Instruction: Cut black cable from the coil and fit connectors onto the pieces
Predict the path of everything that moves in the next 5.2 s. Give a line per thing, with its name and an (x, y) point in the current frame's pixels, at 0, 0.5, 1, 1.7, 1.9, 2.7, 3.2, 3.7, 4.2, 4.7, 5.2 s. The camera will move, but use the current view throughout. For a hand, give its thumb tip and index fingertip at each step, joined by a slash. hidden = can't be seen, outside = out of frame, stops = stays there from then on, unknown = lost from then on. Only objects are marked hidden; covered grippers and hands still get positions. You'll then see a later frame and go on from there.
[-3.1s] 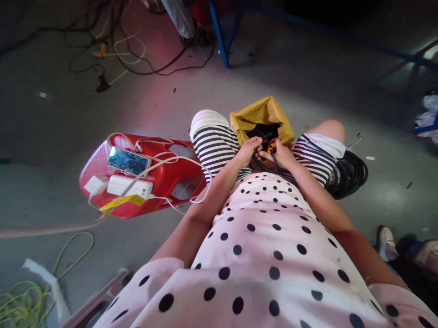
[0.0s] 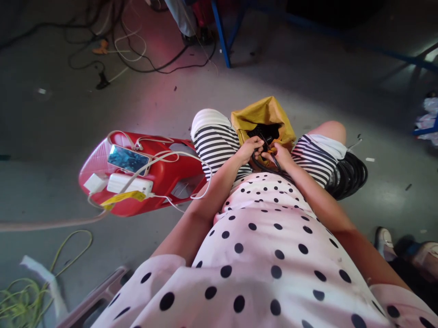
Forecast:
left hand: (268, 142)/(260, 144) (266, 141)/(261, 144) (263, 140)/(261, 141) (261, 138)/(261, 142) (265, 138)/(261, 142) (269, 144)/(262, 147) (261, 137)/(260, 139) (253, 132)/(255, 139) (264, 137)/(262, 144) (268, 138)/(263, 145) (269, 140)/(265, 145)

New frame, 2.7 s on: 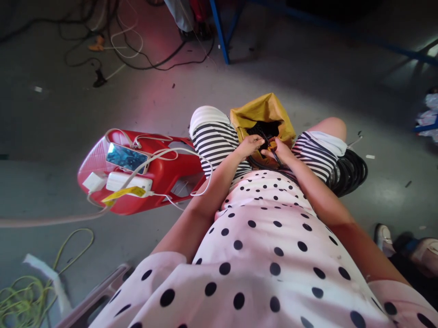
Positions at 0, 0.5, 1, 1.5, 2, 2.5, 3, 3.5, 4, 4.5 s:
orange-handled scissors: (271, 144) (275, 139) (275, 140) (271, 142) (272, 144) (272, 142) (271, 143) (272, 143) (276, 139) (279, 137)
black cable bundle: (269, 156) (262, 162) (262, 157) (268, 155) (268, 155) (267, 155) (266, 155) (267, 155) (263, 159) (263, 160)
left hand: (269, 141)/(262, 144) (261, 135)/(260, 136) (253, 129)/(255, 136) (264, 134)/(262, 141) (268, 135)/(263, 142) (269, 137)/(265, 143) (268, 136)/(264, 141) (264, 139)/(263, 144) (255, 135)/(259, 137) (259, 128)/(256, 136)
right hand: (258, 153)/(266, 144) (261, 142)/(272, 141) (260, 144)/(271, 142) (257, 151)/(266, 143) (258, 150)/(268, 145) (258, 151)/(268, 143) (258, 151)/(268, 144) (259, 149)/(269, 142) (262, 139)/(273, 140) (265, 136)/(273, 139)

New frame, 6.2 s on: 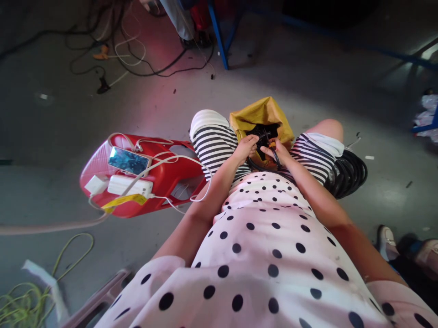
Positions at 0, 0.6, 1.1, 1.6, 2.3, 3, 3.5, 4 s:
black cable bundle: (268, 158) (268, 158) (268, 157) (268, 157) (266, 160) (259, 164) (267, 158) (269, 158)
right hand: (256, 150)/(266, 143) (256, 150)/(265, 143) (257, 151)/(266, 145) (257, 153)/(267, 147) (257, 151)/(269, 147) (261, 142)/(271, 144) (256, 155)/(266, 148) (256, 155)/(263, 148)

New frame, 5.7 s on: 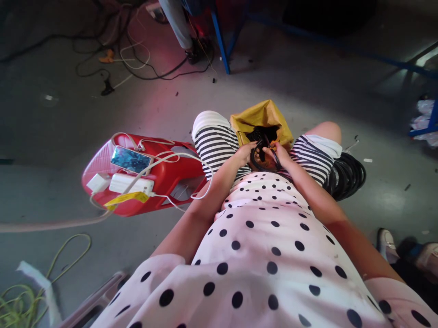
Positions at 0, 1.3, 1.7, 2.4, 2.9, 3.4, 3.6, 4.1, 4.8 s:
left hand: (259, 147)/(260, 145) (266, 149)/(259, 149) (266, 150)/(261, 150) (256, 144)/(258, 145) (256, 133)/(257, 142) (261, 136)/(257, 142) (261, 137)/(259, 141) (264, 146)/(262, 145) (266, 147)/(263, 147)

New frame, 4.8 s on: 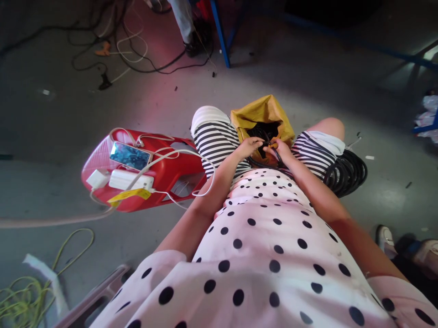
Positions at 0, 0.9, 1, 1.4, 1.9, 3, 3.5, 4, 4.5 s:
black cable bundle: (268, 155) (264, 151) (264, 151) (262, 152) (259, 160) (261, 159) (267, 159) (269, 155) (269, 156)
left hand: (267, 143)/(265, 143) (266, 136)/(254, 140) (265, 136)/(254, 140) (261, 130)/(255, 137) (255, 131)/(258, 139) (254, 127)/(252, 140) (260, 131)/(253, 139) (261, 134)/(254, 139) (265, 139)/(258, 141)
right hand: (259, 150)/(269, 145) (253, 157)/(265, 148) unknown

